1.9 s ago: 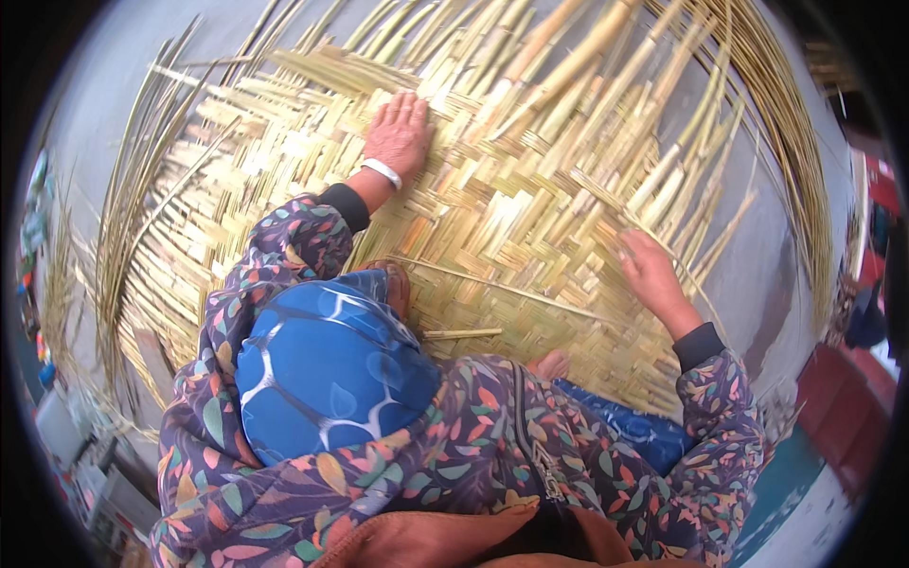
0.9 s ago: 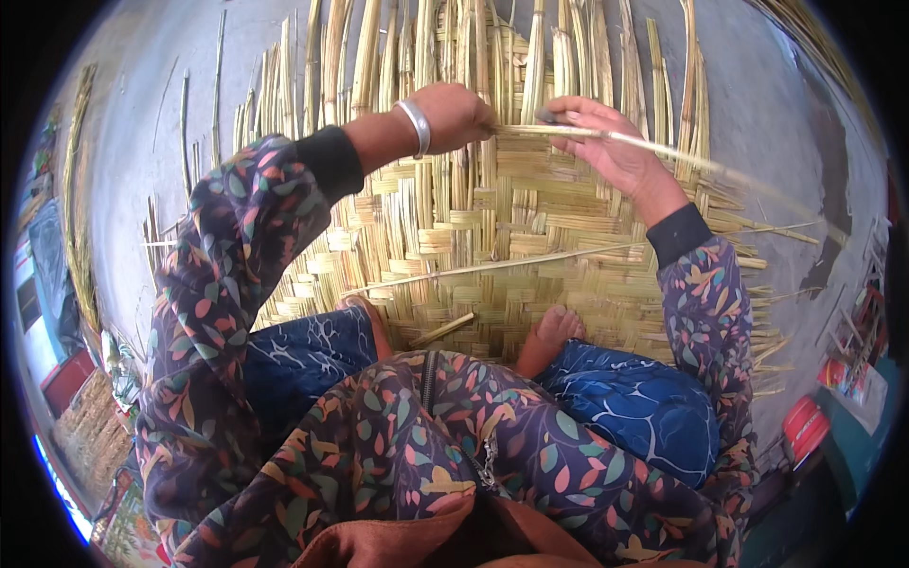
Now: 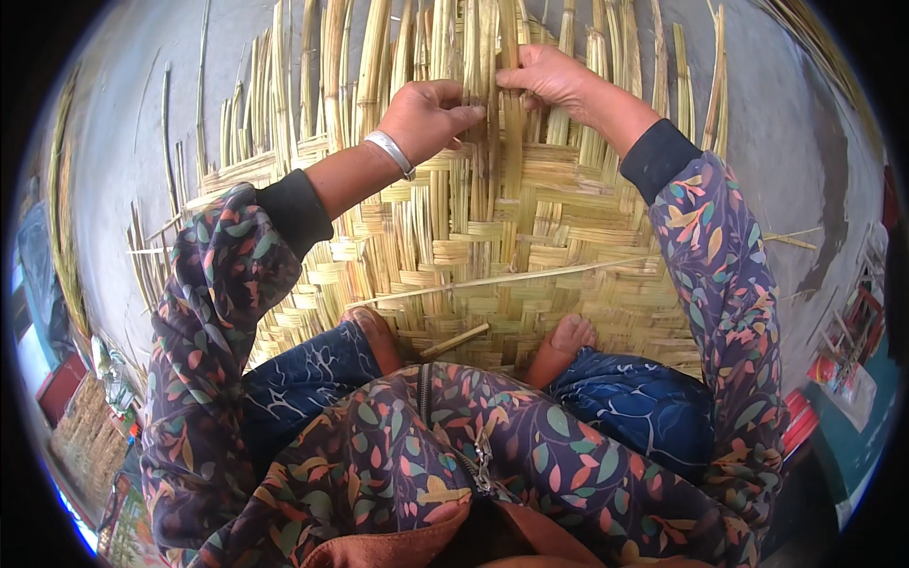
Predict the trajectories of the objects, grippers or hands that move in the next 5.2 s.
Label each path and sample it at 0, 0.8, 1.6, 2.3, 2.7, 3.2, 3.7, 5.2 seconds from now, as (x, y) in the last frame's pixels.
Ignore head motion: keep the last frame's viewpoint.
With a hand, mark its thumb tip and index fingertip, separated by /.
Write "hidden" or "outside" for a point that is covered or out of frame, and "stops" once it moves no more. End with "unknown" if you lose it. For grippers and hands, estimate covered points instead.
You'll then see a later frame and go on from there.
long thin reed strip: (486, 57) (551, 77) (532, 29) (508, 31) (567, 81) (604, 49) (541, 104) (605, 139)
left hand: (484, 113)/(472, 109) (493, 119)/(497, 117) (488, 109)/(491, 108) (489, 107)/(489, 104) (498, 124)/(501, 122) (491, 119)/(490, 118) (497, 121)/(504, 119) (481, 109)/(479, 78)
right hand: (492, 76)/(497, 79) (574, 41)/(563, 35) (575, 65)/(589, 71) (574, 73)/(584, 73) (581, 65)/(573, 58) (570, 66)/(569, 60) (589, 46)/(599, 60) (607, 141)/(618, 138)

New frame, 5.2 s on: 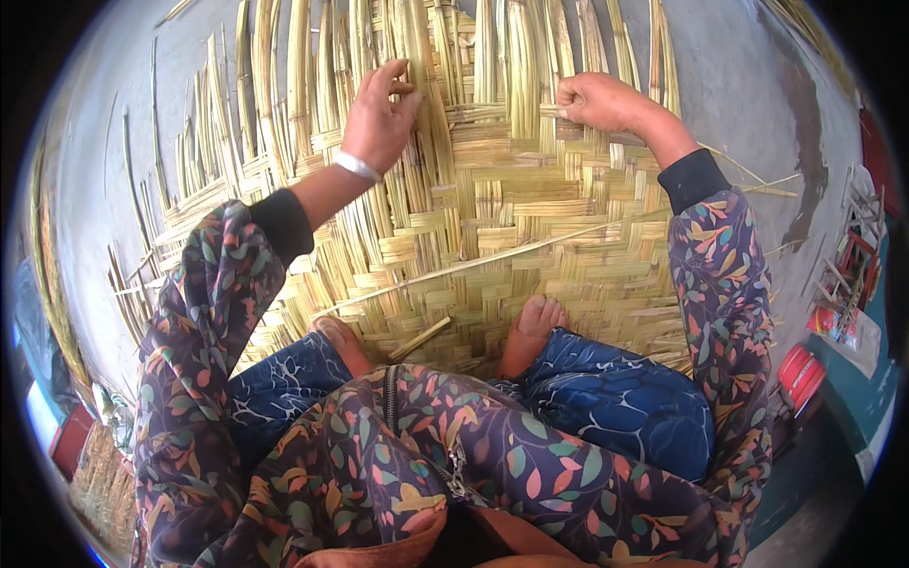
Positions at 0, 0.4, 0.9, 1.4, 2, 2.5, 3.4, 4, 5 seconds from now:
long thin reed strip: (561, 111) (581, 112) (579, 120) (583, 115) (560, 121) (561, 122) (563, 120) (563, 119) (557, 116)
left hand: (421, 98)/(415, 66) (458, 156)/(460, 107) (496, 104)/(479, 100) (498, 78)/(480, 74) (501, 92)/(480, 95) (503, 96)/(481, 92) (485, 93)/(483, 92) (497, 87)/(493, 90) (498, 102)/(490, 96)
right hand: (563, 113)/(575, 108) (544, 104)/(562, 104) (542, 118)/(546, 99) (541, 111)/(549, 103) (508, 54)/(513, 52) (539, 71)/(532, 68) (547, 74)/(538, 70) (534, 60)/(528, 60) (505, 63)/(501, 55)

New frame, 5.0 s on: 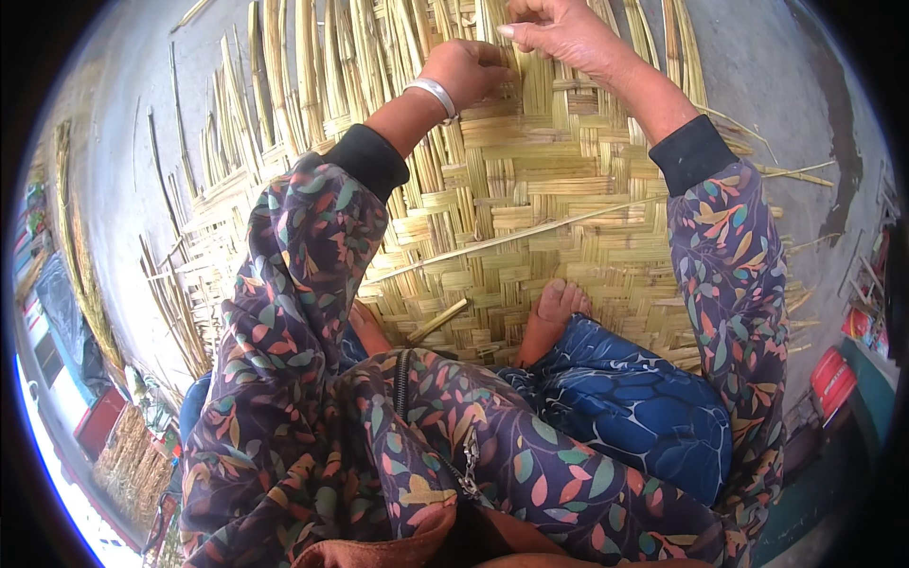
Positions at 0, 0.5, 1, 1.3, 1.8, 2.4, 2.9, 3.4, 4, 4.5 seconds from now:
long thin reed strip: (579, 85) (577, 86) (576, 82) (579, 83) (594, 97) (614, 102) (630, 89) (620, 91) (630, 87) (626, 85)
left hand: (513, 73)/(505, 66) (497, 72)/(486, 66) (515, 70)/(503, 70) (510, 64)/(499, 56) (514, 77)/(487, 59) (570, 102)/(553, 93) (557, 95)/(548, 91) (549, 89)/(540, 88) stops
right hand: (514, 31)/(509, 22) (496, 27)/(498, 21) (495, 16)/(501, 15) (526, 25)/(534, 23) (567, 90)/(591, 92) (600, 101)/(623, 100) (581, 89)/(573, 91) (563, 85)/(560, 90) (609, 83)/(613, 88) (642, 82)/(646, 96)

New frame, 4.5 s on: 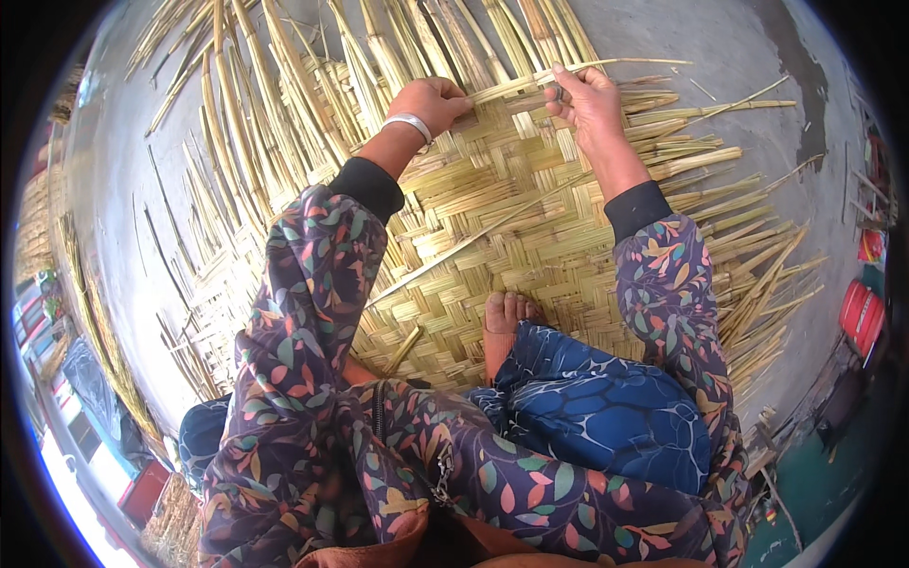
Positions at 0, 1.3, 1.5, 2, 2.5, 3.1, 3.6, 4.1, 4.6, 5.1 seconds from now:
long thin reed strip: (543, 77) (555, 65) (556, 63) (566, 68) (575, 86) (529, 74) (415, 58) (401, 49) (388, 49) (410, 45)
left hand: (472, 104)/(459, 105) (527, 81)/(520, 78) (532, 82)/(524, 77) (529, 86)/(524, 82) (533, 97)/(527, 95) (468, 95)/(459, 90) (429, 80)/(426, 88) (429, 78)/(428, 85) (424, 76)/(424, 84) (421, 73)/(425, 78)
right hand: (557, 68)/(565, 80) (539, 72)/(532, 77) (549, 68)/(540, 68) (582, 53)/(574, 53) (672, 58)/(667, 56) (658, 70)/(649, 68) (461, 46)/(462, 32) (438, 59)/(438, 45) (425, 61)/(432, 53) (425, 57)/(426, 49)

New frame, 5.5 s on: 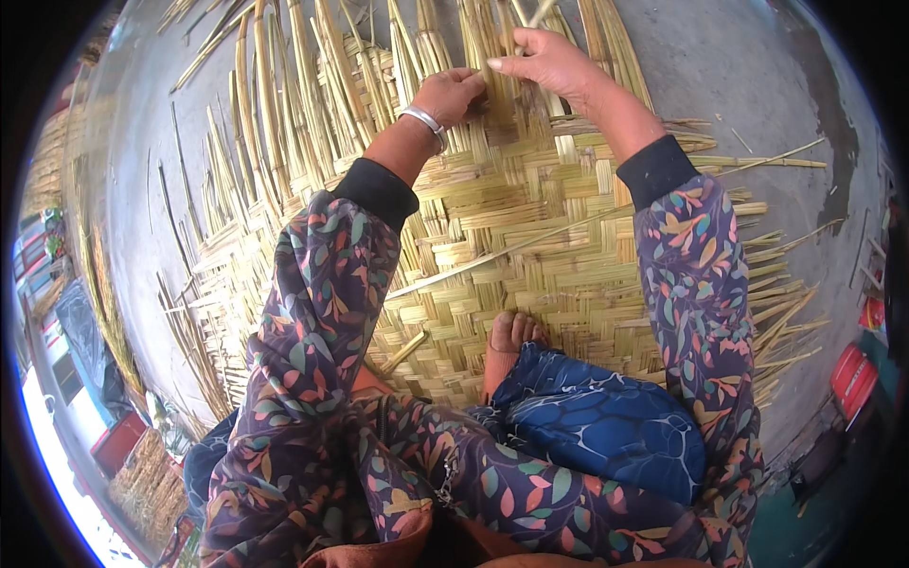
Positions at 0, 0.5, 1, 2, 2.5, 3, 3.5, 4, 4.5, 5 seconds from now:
long thin reed strip: (523, 34) (570, 85) (564, 89) (606, 108) (568, 53) (557, 48) (610, 68) (542, 74) (639, 71) (646, 111)
left hand: (484, 75)/(488, 82) (493, 92)/(487, 92) (481, 140)/(473, 106) (563, 117)/(548, 97) (560, 97)/(546, 92) (558, 98)/(546, 87) (595, 126)/(573, 107) (548, 69)/(536, 75) (578, 91)/(570, 85) (579, 108)/(571, 91)
right hand: (494, 60)/(494, 50) (539, 85)/(539, 84) (535, 94)/(537, 91) (601, 105)/(598, 99) (604, 62)/(596, 53) (589, 51)/(607, 47) (568, 60)/(581, 47) (579, 61)/(580, 56) (624, 67)/(620, 62) (638, 111)/(637, 104)

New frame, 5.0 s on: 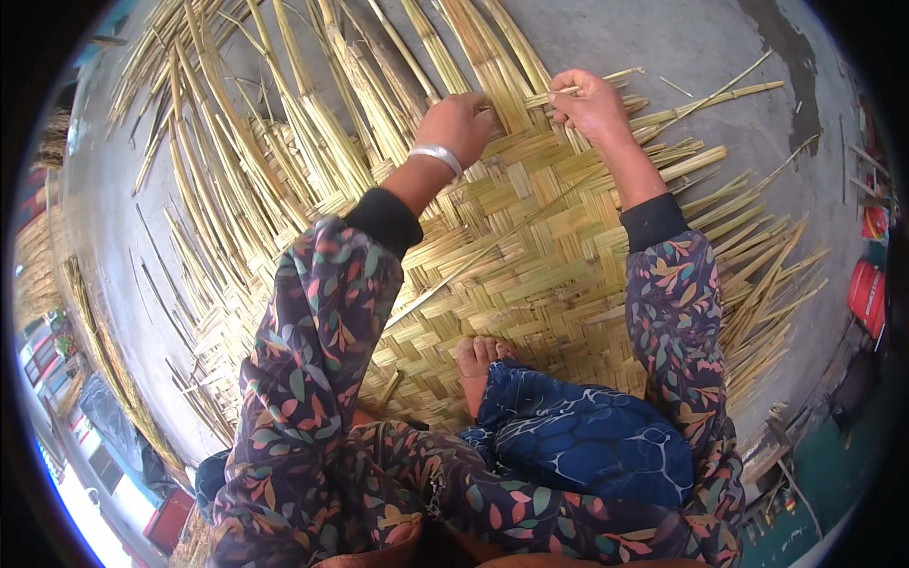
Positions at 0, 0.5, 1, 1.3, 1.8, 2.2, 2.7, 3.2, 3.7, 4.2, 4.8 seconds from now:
long thin reed strip: (561, 94) (569, 87) (546, 61) (523, 50) (514, 47) (549, 54) (565, 56) (560, 71) (566, 93) stops
left hand: (488, 116)/(479, 100) (543, 96)/(541, 85) (539, 83)/(528, 82) (534, 84)/(524, 79) (530, 78)/(520, 81) (541, 83)/(533, 73) (537, 78)/(529, 68) (525, 70)/(520, 55) (532, 131)/(522, 97) (540, 137)/(543, 105) (416, 215)/(383, 173)
right hand: (552, 97)/(551, 90) (563, 89)/(559, 82) (576, 70)/(573, 58) (545, 74)/(542, 50) (538, 73)/(542, 72) (551, 75)/(549, 71) (560, 69)/(550, 63) (558, 72)/(548, 66) (569, 90)/(561, 82) (599, 97)/(600, 69) (503, 151)/(501, 118)

